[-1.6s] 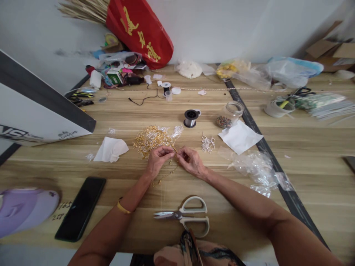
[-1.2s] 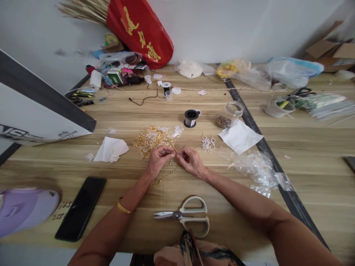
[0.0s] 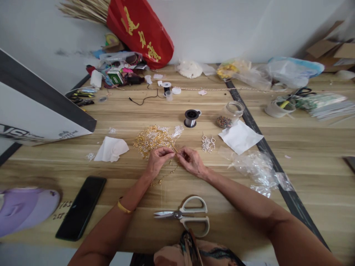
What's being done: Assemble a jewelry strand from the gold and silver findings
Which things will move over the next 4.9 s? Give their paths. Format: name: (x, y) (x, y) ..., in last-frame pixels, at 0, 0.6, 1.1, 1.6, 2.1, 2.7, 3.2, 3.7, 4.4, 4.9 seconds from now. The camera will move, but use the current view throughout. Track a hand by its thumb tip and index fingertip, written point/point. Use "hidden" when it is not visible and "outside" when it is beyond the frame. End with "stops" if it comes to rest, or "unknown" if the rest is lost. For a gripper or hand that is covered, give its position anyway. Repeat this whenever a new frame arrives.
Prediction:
right hand: (177, 156)/(178, 157) (177, 156)/(178, 157) (177, 156)/(178, 157) (177, 156)/(178, 157) (177, 155)/(177, 155) (176, 155)/(178, 154) (178, 153)/(178, 154) (178, 156)/(176, 152) (180, 152)/(178, 147) (179, 152)/(178, 150)

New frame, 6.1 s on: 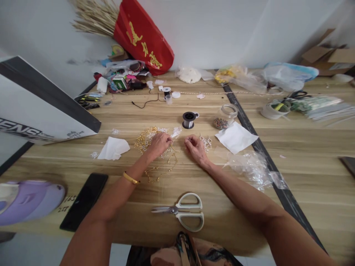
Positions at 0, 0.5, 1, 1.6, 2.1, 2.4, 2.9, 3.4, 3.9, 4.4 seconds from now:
left hand: (170, 141)/(172, 143) (171, 142)/(171, 144) (170, 142)/(172, 143) (174, 137)/(173, 137) (169, 135)/(169, 136) (167, 135)/(167, 136) (170, 131)/(168, 132) (170, 128)/(168, 130) (174, 134)/(171, 136) (180, 133)/(177, 134)

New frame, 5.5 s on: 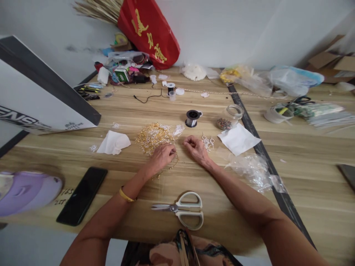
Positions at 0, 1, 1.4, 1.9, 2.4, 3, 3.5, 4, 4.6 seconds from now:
left hand: (173, 154)/(176, 154) (175, 149)/(177, 150) (176, 150)/(176, 149) (177, 150)/(176, 149) (177, 150)/(176, 146) (175, 147)/(175, 145) (175, 147)/(174, 145) (175, 147)/(175, 147) (177, 149)/(176, 148)
right hand: (185, 143)/(185, 144) (185, 144)/(185, 145) (184, 144)/(185, 145) (183, 145)/(183, 147) (180, 148)/(180, 149) (180, 147)/(180, 149) (180, 149)/(179, 150) stops

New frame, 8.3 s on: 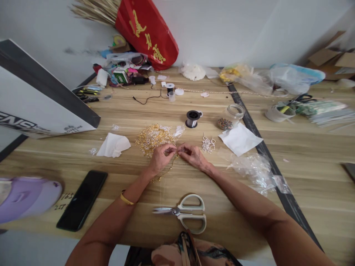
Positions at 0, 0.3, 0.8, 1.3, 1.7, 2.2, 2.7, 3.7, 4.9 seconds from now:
left hand: (175, 152)/(177, 150) (176, 153)/(177, 150) (174, 152)/(176, 152) (172, 155)/(172, 155) (172, 155)/(173, 156) (175, 153)/(173, 153) stops

